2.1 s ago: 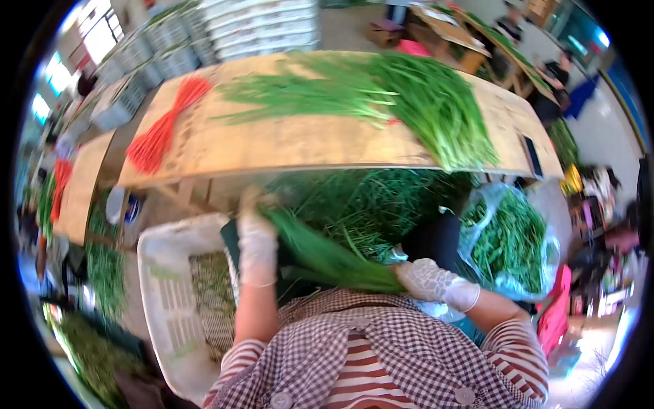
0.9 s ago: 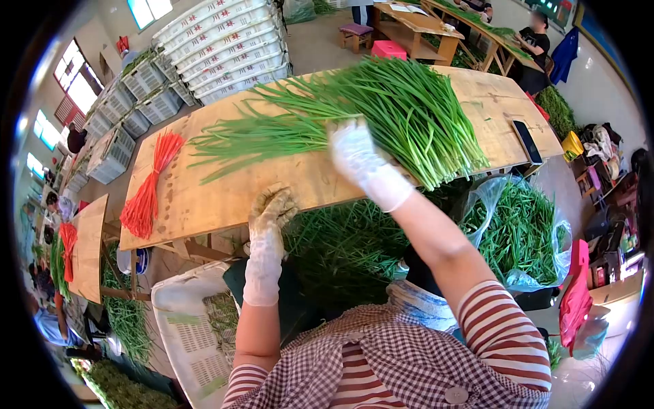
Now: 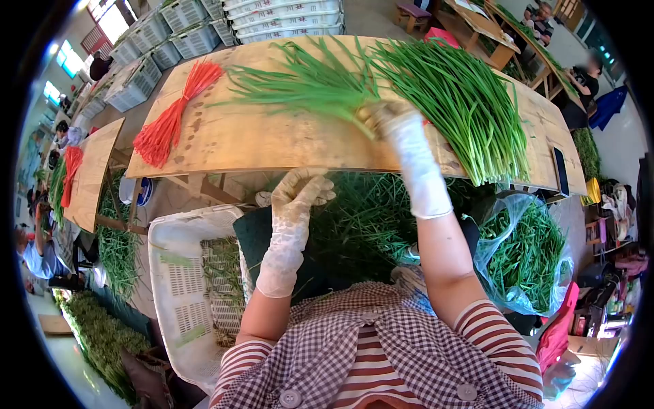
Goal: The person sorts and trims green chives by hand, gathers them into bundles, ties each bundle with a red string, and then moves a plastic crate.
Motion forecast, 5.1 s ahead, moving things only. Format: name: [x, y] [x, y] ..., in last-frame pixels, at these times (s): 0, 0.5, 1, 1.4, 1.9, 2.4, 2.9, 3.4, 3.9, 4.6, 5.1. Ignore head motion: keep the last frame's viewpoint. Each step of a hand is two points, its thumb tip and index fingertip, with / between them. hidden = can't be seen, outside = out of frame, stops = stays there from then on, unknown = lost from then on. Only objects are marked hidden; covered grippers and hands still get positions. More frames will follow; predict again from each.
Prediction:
handful of green chives: [312, 90] [318, 109] [318, 109] [318, 109] [318, 109] [318, 109] [318, 109] [315, 109] [304, 145] stops
left hand: [317, 178]/[323, 172] [320, 173]/[332, 181] [359, 212]/[361, 210] [235, 177]/[247, 170] [289, 187]/[305, 190] [317, 198]/[318, 202] [262, 178]/[275, 182] [289, 187]/[302, 189] [323, 198]/[324, 204] [192, 184]/[208, 198] [238, 170]/[248, 162]
right hand: [365, 106]/[365, 111] [363, 199]/[346, 215] [363, 240]/[364, 232] [379, 227]/[386, 220] [345, 218]/[335, 224] [336, 216]/[340, 214] [397, 174]/[399, 156] [373, 157]/[360, 165] [338, 209]/[341, 207] [342, 191]/[351, 167] [363, 156]/[371, 140]

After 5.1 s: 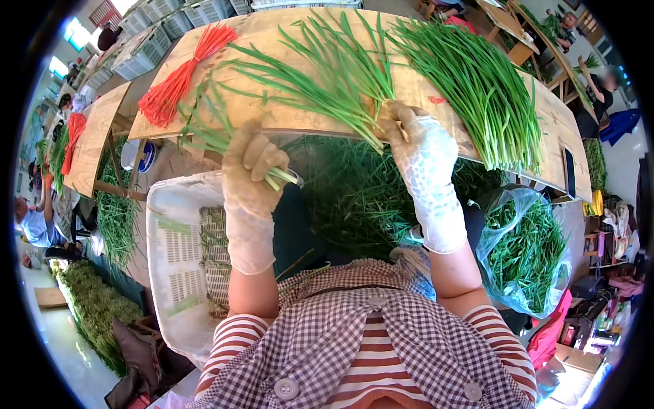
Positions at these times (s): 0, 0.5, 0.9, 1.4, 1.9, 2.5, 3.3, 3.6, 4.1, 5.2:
handful of green chives: [317, 94] [300, 135] [291, 134] [284, 145] [282, 156] [227, 140] [282, 128] [305, 127] [296, 126] [288, 124]
left hand: [244, 127]/[257, 117] [327, 145]/[340, 151] [317, 144]/[329, 151] [309, 156]/[315, 156] [321, 169]/[318, 177] [258, 138]/[276, 139] [325, 137]/[329, 150] [341, 144]/[345, 153] [330, 146]/[335, 149] [320, 135]/[316, 146]
right hand: [385, 122]/[395, 107] [369, 149]/[359, 152] [347, 178]/[353, 178] [348, 181]/[350, 179] [331, 190]/[340, 181] [387, 225]/[389, 214] [391, 136]/[383, 142] [357, 165]/[353, 167] [378, 171]/[375, 168] [391, 219]/[397, 216]

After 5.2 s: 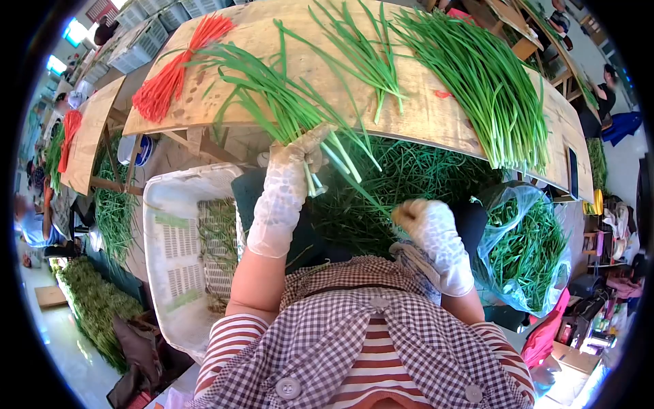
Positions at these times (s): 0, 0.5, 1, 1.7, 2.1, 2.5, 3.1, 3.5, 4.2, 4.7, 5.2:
handful of green chives: [286, 112] [314, 116] [283, 114] [283, 115] [276, 118] [293, 109] [296, 94] [302, 71] [240, 98] [251, 97] [264, 77]
left hand: [322, 125]/[317, 137] [342, 141]/[347, 142] [324, 139]/[320, 140] [311, 137]/[322, 140] [300, 144]/[309, 149] [348, 141]/[344, 141] [342, 115]/[351, 116] [355, 110]/[364, 110] [289, 108]/[299, 108] [292, 119]/[302, 117] [318, 97]/[322, 96]
right hand: [396, 215]/[402, 212] [361, 176]/[372, 167] [373, 182]/[370, 169] [326, 233]/[326, 218] [407, 163]/[400, 159] [385, 166]/[381, 164] [421, 108]/[425, 111] [398, 88]/[409, 99] [365, 140]/[365, 140] [395, 159]/[408, 166] [421, 66]/[438, 60]

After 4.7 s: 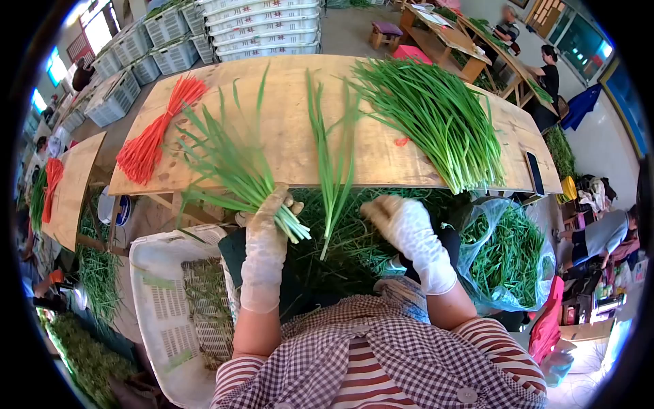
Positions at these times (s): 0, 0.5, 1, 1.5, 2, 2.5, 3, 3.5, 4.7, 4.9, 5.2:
handful of green chives: [240, 174] [251, 158] [263, 171] [304, 155] [309, 159] [301, 159] [292, 163] [352, 157] [438, 197] [527, 145] [511, 97]
left hand: [276, 192]/[283, 189] [296, 173]/[298, 170] [309, 185]/[307, 185] [355, 186]/[344, 181] [346, 175]/[345, 181] [342, 186]/[345, 181] [342, 189]/[330, 181] [393, 184]/[394, 180] [456, 195]/[451, 196] [534, 104]/[517, 94] [496, 68]/[478, 55]
right hand: [364, 213]/[375, 216] [376, 129]/[390, 119] [359, 142]/[369, 144] [371, 200]/[374, 195] [411, 173]/[420, 168] [376, 210]/[367, 213] [421, 184]/[426, 175] [407, 215]/[398, 211] [461, 263]/[469, 227] [526, 203]/[540, 177] [519, 133]/[521, 128]

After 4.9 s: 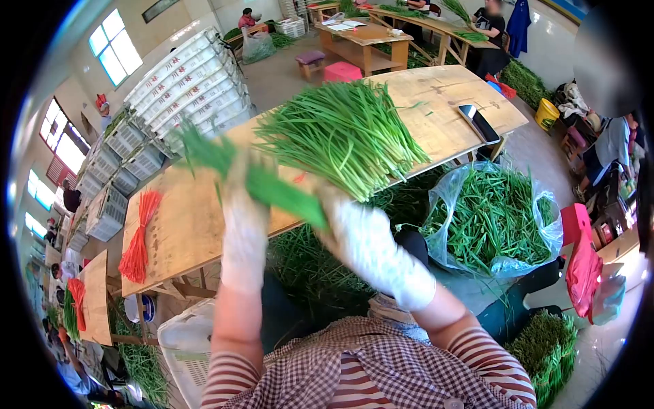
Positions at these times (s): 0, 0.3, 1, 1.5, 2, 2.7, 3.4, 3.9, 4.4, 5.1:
handful of green chives: [264, 184] [320, 106] hidden hidden hidden hidden hidden hidden hidden hidden
large bundle of green chives: [345, 136] [345, 136] [340, 137] [341, 137] [345, 138] [341, 139] [336, 136] [331, 132] [342, 135] [342, 135]
small bunch of green chives: hidden hidden hidden hidden hidden [349, 113] [338, 107] [359, 94] [381, 77] [421, 90]
left hand: [239, 149]/[242, 143] [271, 104]/[261, 101] [332, 131]/[327, 147] [343, 122]/[334, 141] [350, 125]/[345, 129] [324, 134]/[325, 134] [333, 144]/[338, 137] [343, 125]/[352, 117] [393, 123]/[395, 111] [405, 121]/[405, 106]
right hand: [325, 226]/[327, 190] [350, 133]/[355, 125] [371, 114]/[380, 119] [366, 119]/[374, 117] [373, 137]/[382, 134] [354, 145]/[369, 133] [339, 145]/[360, 128] [366, 106]/[376, 108] [399, 95]/[402, 94] [448, 114]/[450, 105]

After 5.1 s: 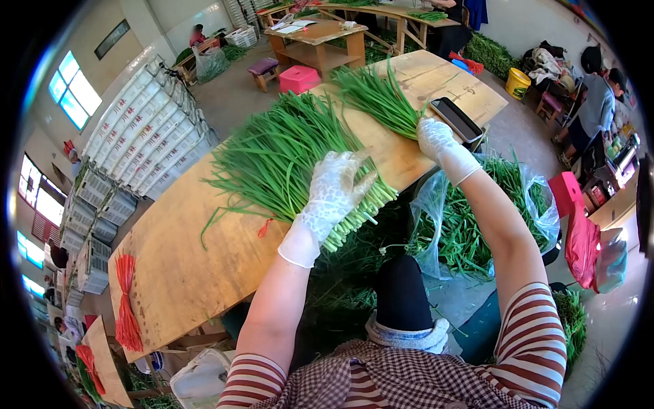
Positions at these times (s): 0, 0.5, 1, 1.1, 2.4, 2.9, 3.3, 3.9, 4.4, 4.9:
large bundle of green chives: [301, 166] [301, 166] [301, 166] [301, 166] [299, 191] [298, 187] [308, 192] stops
small bunch of green chives: [386, 102] [389, 119] [389, 119] [389, 119] [389, 119] [389, 119] [389, 119] [373, 117] [311, 135] [344, 171]
single red string: [265, 228] [265, 228] [265, 228] [265, 228] [306, 192] [299, 183] [268, 191] [258, 202] [260, 201] [266, 200]
left hand: [370, 177]/[368, 153] [375, 177]/[372, 157] [248, 253]/[245, 251] [247, 249]/[240, 250] [297, 219]/[283, 214] [306, 204]/[289, 196] [279, 209]/[264, 199] [247, 233]/[238, 223] [237, 242]/[230, 233] [246, 240]/[242, 233]
right hand: [426, 136]/[427, 122] [376, 158]/[375, 156] [376, 176]/[375, 174] [376, 181]/[376, 178] [298, 203]/[297, 198] [305, 192]/[303, 185] [378, 161]/[381, 149] [387, 156]/[395, 152] [316, 166]/[320, 160] [325, 212]/[338, 201]

